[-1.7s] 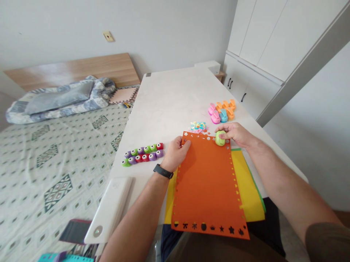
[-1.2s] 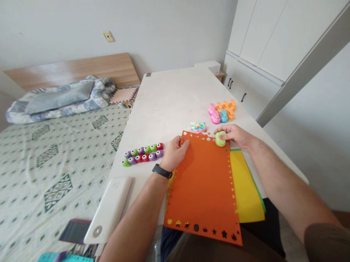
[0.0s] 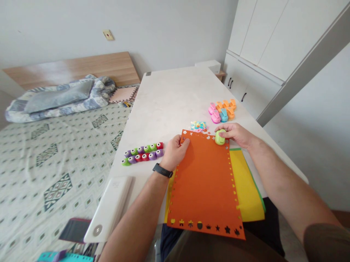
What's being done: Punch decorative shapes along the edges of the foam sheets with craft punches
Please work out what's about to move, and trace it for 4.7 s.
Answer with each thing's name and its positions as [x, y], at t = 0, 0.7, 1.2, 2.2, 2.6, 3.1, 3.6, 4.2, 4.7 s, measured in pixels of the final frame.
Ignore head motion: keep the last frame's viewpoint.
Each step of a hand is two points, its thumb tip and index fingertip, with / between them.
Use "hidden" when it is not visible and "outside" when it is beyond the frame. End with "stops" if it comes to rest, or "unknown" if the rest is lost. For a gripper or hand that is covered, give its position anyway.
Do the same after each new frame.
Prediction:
light green lever craft punch: [220, 137] [220, 137] [221, 137] [224, 127] [226, 125] [233, 122] [235, 120] [238, 119] [238, 118]
right hand: [218, 135]/[216, 132] [218, 136]/[216, 132] [217, 135]/[217, 132] [224, 121]/[223, 122] [226, 120]/[225, 121] [232, 116]/[233, 116] unknown

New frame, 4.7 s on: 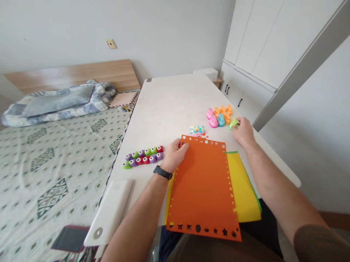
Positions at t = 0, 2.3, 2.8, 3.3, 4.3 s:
orange foam sheet: [203, 184] [204, 195] [204, 184] [203, 177] [203, 174]
small red craft punch: [160, 149] [156, 144] [204, 128] [216, 132] [216, 129]
right hand: [233, 127]/[236, 119] [159, 142]/[158, 143] [208, 127]/[208, 125] [218, 131]/[217, 127] [218, 130]/[218, 126]

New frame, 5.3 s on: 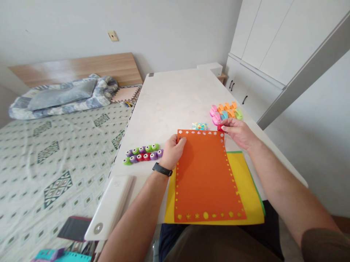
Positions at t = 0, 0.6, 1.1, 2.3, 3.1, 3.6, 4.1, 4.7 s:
small red craft punch: [220, 128] [219, 133] [219, 135] [221, 137] stops
right hand: [222, 129]/[223, 124] [220, 135]/[218, 126] [219, 137]/[217, 130] [219, 143]/[217, 137] [219, 143]/[217, 140] [219, 142]/[218, 141] [219, 143]/[219, 141] [220, 141]/[217, 139]

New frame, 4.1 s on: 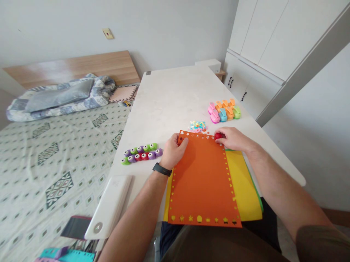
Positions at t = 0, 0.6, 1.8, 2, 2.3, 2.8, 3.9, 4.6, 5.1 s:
left hand: [188, 139]/[186, 141] [187, 138]/[186, 137] [187, 137]/[185, 136] [187, 137]/[186, 136] [187, 138]/[185, 137] [186, 138]/[185, 136] [209, 139]/[204, 125] [223, 143]/[215, 137] [220, 144]/[214, 138]

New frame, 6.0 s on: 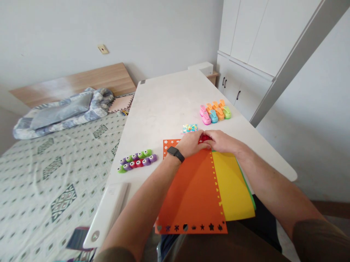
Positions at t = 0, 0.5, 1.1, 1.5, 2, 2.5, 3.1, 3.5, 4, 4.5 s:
left hand: [210, 145]/[204, 139] [208, 145]/[205, 137] [207, 145]/[204, 140] [208, 144]/[205, 135] [199, 140]/[201, 141] [201, 142]/[201, 141] [210, 148]/[203, 141] [210, 147]/[203, 142] [209, 147]/[205, 140] [202, 143]/[201, 138]

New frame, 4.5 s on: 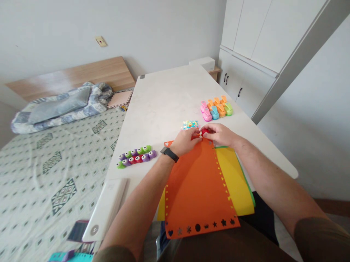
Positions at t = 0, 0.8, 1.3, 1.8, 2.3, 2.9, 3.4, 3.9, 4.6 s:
orange foam sheet: [196, 183] [197, 185] [197, 185] [197, 186] [196, 188] [195, 188] [195, 180] [187, 177] [182, 180]
small red craft punch: [206, 132] [207, 131] [209, 130] [209, 129] [211, 129] [212, 139] [211, 134] [211, 134] hidden
left hand: [202, 139]/[202, 134] [201, 139]/[200, 139] [199, 135]/[200, 134] [200, 140]/[199, 139] [196, 141]/[195, 144] [191, 137]/[191, 142] [173, 146]/[167, 133] [163, 175]/[154, 163] [153, 190]/[159, 186]
right hand: [203, 136]/[201, 133] [203, 128]/[201, 130] [206, 124]/[203, 130] [208, 121]/[204, 129] [209, 122]/[205, 128] [202, 132]/[207, 141] [202, 140]/[206, 142] [202, 138]/[204, 139] [203, 130]/[204, 136]

